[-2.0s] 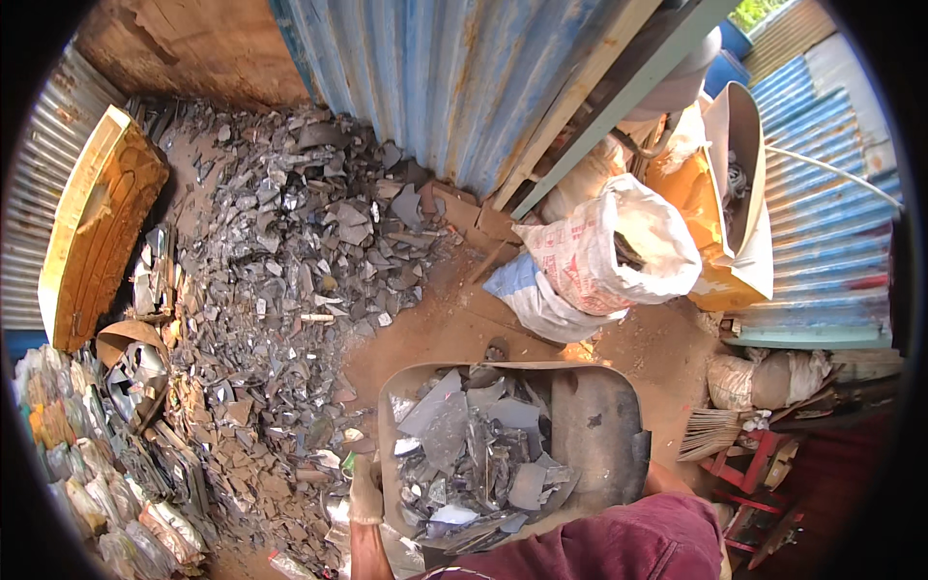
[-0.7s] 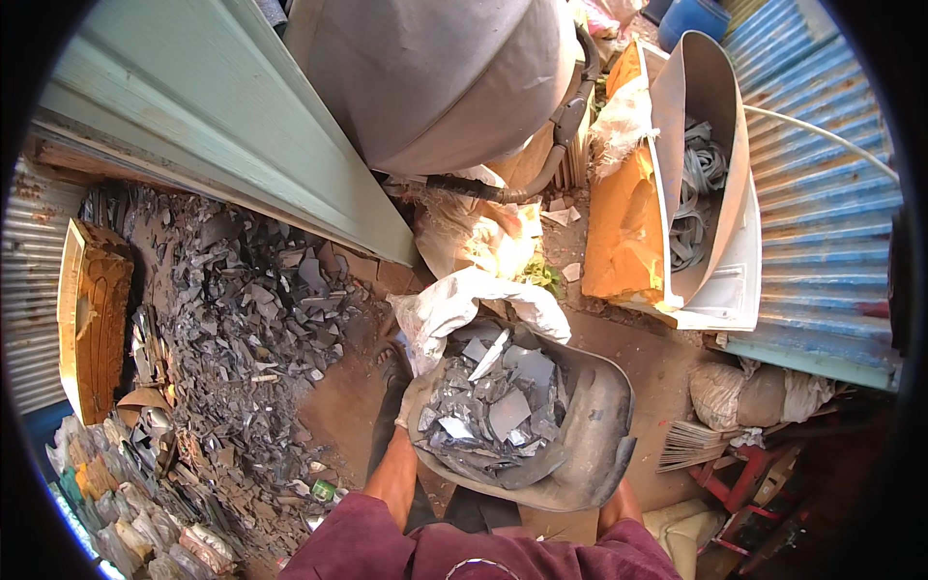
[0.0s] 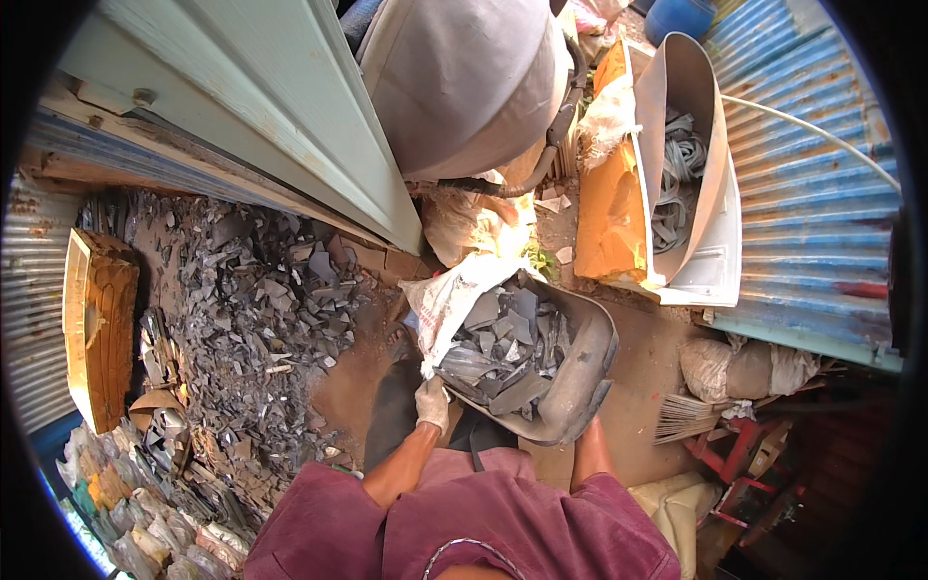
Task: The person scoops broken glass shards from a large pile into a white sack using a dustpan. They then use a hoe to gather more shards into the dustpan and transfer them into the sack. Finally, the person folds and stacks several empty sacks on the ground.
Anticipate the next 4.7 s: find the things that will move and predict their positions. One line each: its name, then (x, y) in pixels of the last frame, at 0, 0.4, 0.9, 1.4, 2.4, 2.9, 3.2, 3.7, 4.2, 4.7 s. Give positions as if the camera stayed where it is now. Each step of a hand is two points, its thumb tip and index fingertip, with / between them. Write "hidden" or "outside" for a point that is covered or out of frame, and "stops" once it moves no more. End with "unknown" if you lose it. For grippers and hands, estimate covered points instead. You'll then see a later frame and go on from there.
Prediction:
grey plastic dustpan: (531, 362) (527, 356) (531, 362) (528, 366) (576, 378) (588, 441) (564, 477) (555, 448) stops
white woven sack with red print: (458, 304) (450, 300) (468, 292) (457, 303) (466, 301) (481, 307) (493, 319) (498, 328) (488, 326) (481, 312)
left hand: (437, 377)/(446, 382) (460, 362)/(444, 356) (453, 303)/(449, 290) (436, 297)/(430, 287) (425, 273)/(425, 262) (410, 282)/(401, 265) (447, 270)/(460, 230) (451, 303)/(427, 302) (438, 266)/(416, 248) (413, 304)/(411, 299)
right hand: (584, 371)/(573, 371) (566, 358)/(556, 358) (564, 347)/(563, 356) (558, 344)/(561, 359) (633, 374)/(619, 374) (584, 473)/(579, 463) (567, 477)/(563, 465) (508, 329)/(515, 322) (538, 346)/(553, 334) (549, 356)/(549, 341)

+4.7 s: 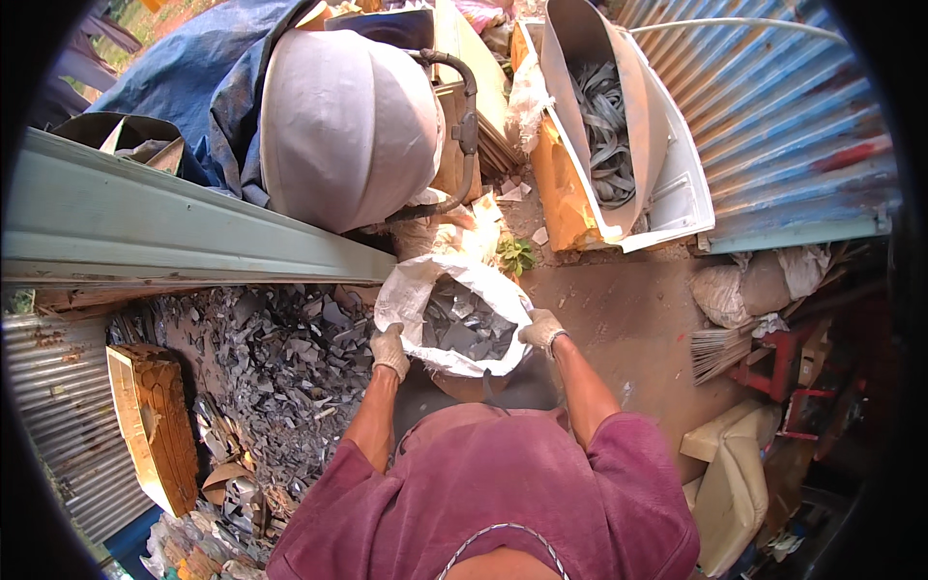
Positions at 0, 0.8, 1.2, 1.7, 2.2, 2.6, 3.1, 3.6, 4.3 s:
grey plastic dustpan: (579, 414) (579, 414) (579, 414) (579, 414) (569, 417) (570, 451) (440, 519) (363, 563) (419, 579)
white woven sack with red print: (455, 313) (464, 328) (441, 312) (482, 297) (452, 315) (464, 312) stops
left hand: (399, 324)/(398, 321) (365, 365)/(357, 368) (407, 404)/(376, 385) (448, 299)/(417, 285) (426, 271)/(405, 252) (471, 274)/(457, 256) (533, 361)/(531, 335) (519, 488)/(539, 484) (489, 564)/(493, 566)
right hand: (528, 332)/(527, 319) (610, 273)/(623, 279) (501, 349)/(504, 309) (491, 291)/(490, 280) (531, 417)/(534, 426) (526, 446)/(525, 448) (414, 501)/(400, 495) (363, 529)/(352, 517) (380, 550)/(374, 539)

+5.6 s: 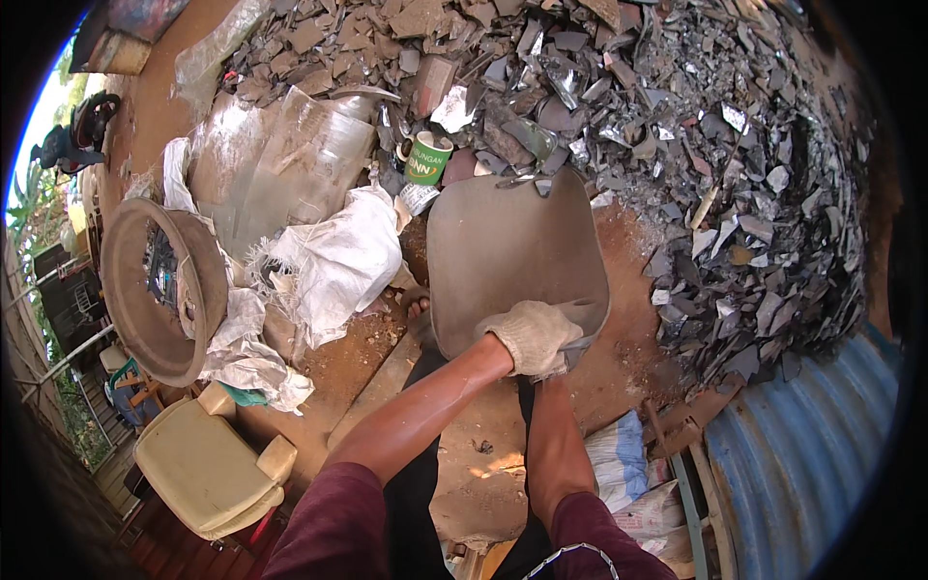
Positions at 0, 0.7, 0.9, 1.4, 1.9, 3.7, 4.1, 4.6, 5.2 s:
grey plastic dustpan: (516, 264) (471, 230) (497, 255) (497, 256) (504, 249) (485, 246) stops
small T-shaped hand hoe: (708, 200) (708, 200) (708, 200) (708, 200) (708, 200) (708, 200) (720, 176) (714, 152) (600, 113)
left hand: (566, 359)/(562, 346) (513, 327)/(512, 310) (443, 229)/(415, 203) (409, 198)/(412, 204) (410, 197)/(427, 206) (469, 360)/(447, 329) (413, 383)/(393, 373) (427, 391)/(416, 380) (403, 468)/(364, 417)
right hand: (543, 318)/(554, 306) (527, 306)/(536, 297) (530, 290)/(538, 282) (537, 289)/(544, 280) (548, 338)/(555, 327) (635, 316)/(649, 315) (706, 208)/(715, 209) (688, 187)/(695, 195) (561, 144)/(558, 153)

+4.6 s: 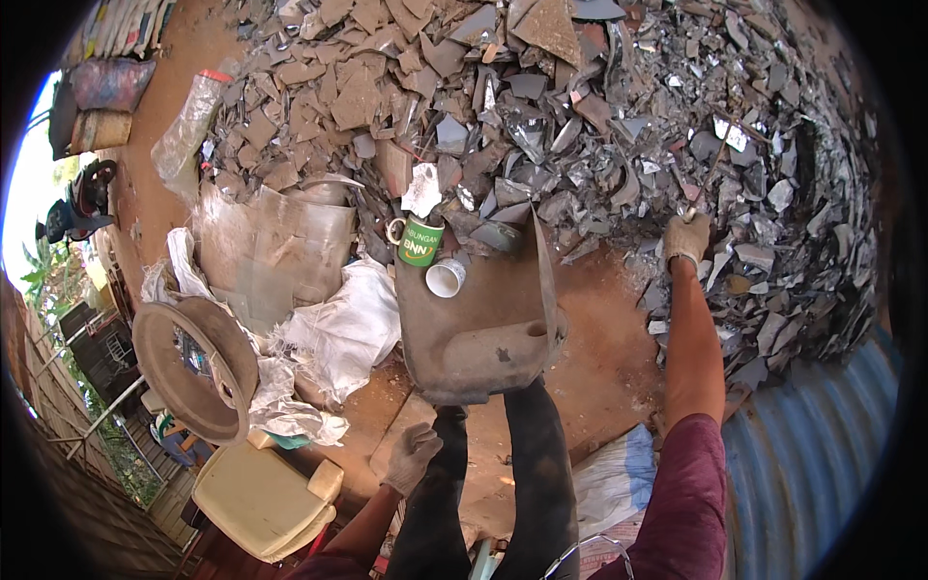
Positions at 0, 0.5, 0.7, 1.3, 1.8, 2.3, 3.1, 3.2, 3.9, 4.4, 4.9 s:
small T-shaped hand hoe: (705, 183) (568, 169) (514, 192) (337, 91) (377, 209) (343, 164) (374, 193) (355, 204) (396, 167) (435, 247) (435, 277)
left hand: (436, 442)/(427, 429) (422, 503)/(387, 464) (401, 483)/(372, 449) (393, 475)/(371, 451) (402, 481)/(380, 459) (401, 480)/(379, 460) (403, 482)/(378, 459) (401, 483)/(376, 461) (412, 485)/(387, 464) (405, 481)/(379, 458) (396, 478)/(372, 454)
right hand: (679, 215)/(688, 219) (537, 195)/(537, 202) (488, 230)/(493, 231) (377, 142)/(391, 112) (452, 252)/(457, 234) (419, 232)/(433, 216) (434, 252)/(441, 235) (431, 248)/(435, 234) (450, 227)/(470, 216) (474, 302)/(486, 287) (470, 328)/(487, 319)

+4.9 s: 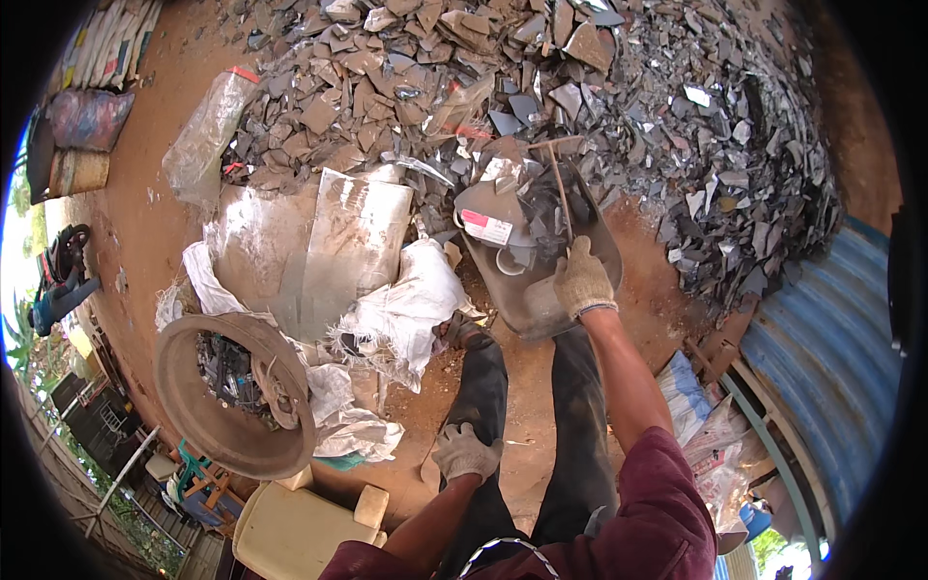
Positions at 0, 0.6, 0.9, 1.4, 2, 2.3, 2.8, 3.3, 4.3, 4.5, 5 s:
grey plastic dustpan: (536, 255) (536, 255) (536, 255) (537, 264) (561, 279) (589, 257) stops
small T-shaped hand hoe: (563, 197) (547, 246) (579, 226) (598, 252) (626, 300) (653, 257) (693, 126) (639, 163) (629, 173) (627, 196) (689, 177)
green mug: (471, 221) (471, 221) (471, 221) (500, 229) (531, 240) (554, 209) stops
small white cup: (512, 261) (512, 261) (512, 261) (503, 262) (515, 275) (541, 246) stops
left hand: (500, 442)/(466, 429) (495, 443)/(463, 430) (499, 430)/(470, 412) (479, 311)/(471, 294) (498, 304)/(485, 281) (524, 263)/(510, 238) (513, 321)/(480, 304) (560, 437)/(527, 398) (542, 425)/(515, 398) (538, 422)/(509, 396) (537, 418)/(509, 393)
right hand: (563, 260)/(574, 251) (586, 294)/(588, 285) (613, 279)/(619, 269) (596, 306)/(600, 297) (593, 347)/(598, 346) (629, 312)/(635, 307) (674, 143)/(682, 152) (608, 190)/(627, 196) (604, 220)/(615, 211) (613, 257)/(624, 249) (662, 217)/(662, 229)

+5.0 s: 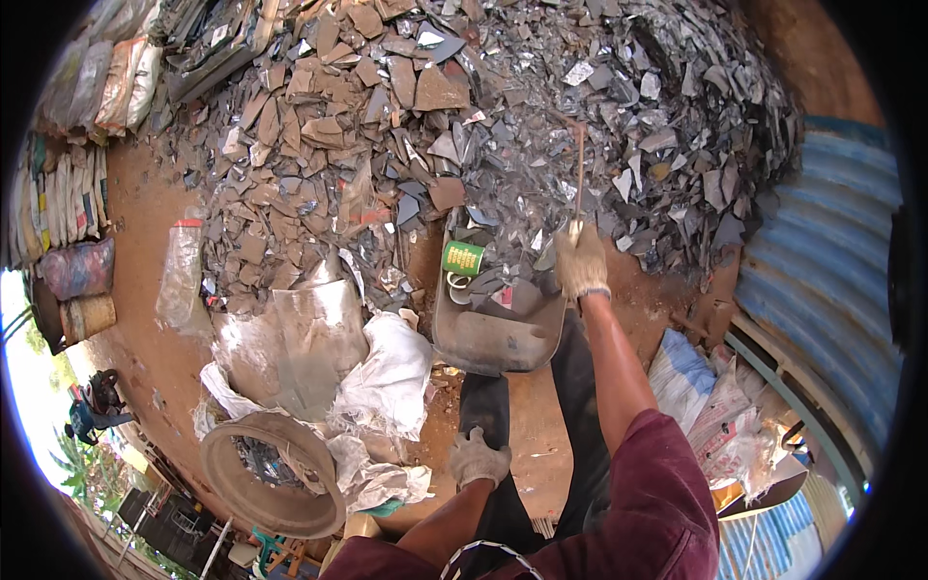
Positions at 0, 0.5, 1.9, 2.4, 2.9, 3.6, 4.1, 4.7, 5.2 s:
small T-shaped hand hoe: (580, 177) (467, 65) (476, 115) (448, 92) (510, 171) (535, 145) (552, 111) (529, 209) (614, 224)
left hand: (505, 448)/(477, 431) (505, 452)/(477, 435) (509, 439)/(478, 426) (509, 440)/(477, 427) (512, 440)/(482, 424) (513, 445)/(482, 428) (504, 440)/(475, 425) (475, 436)/(449, 415) (486, 449)/(462, 433)
right hand: (559, 234)/(570, 241) (458, 127)/(479, 113) (515, 176)/(520, 164) (461, 152)/(473, 139) (543, 233)/(548, 219) (521, 199)/(543, 190) (540, 165)/(559, 162) (521, 279)/(531, 269) (581, 278)/(596, 283)

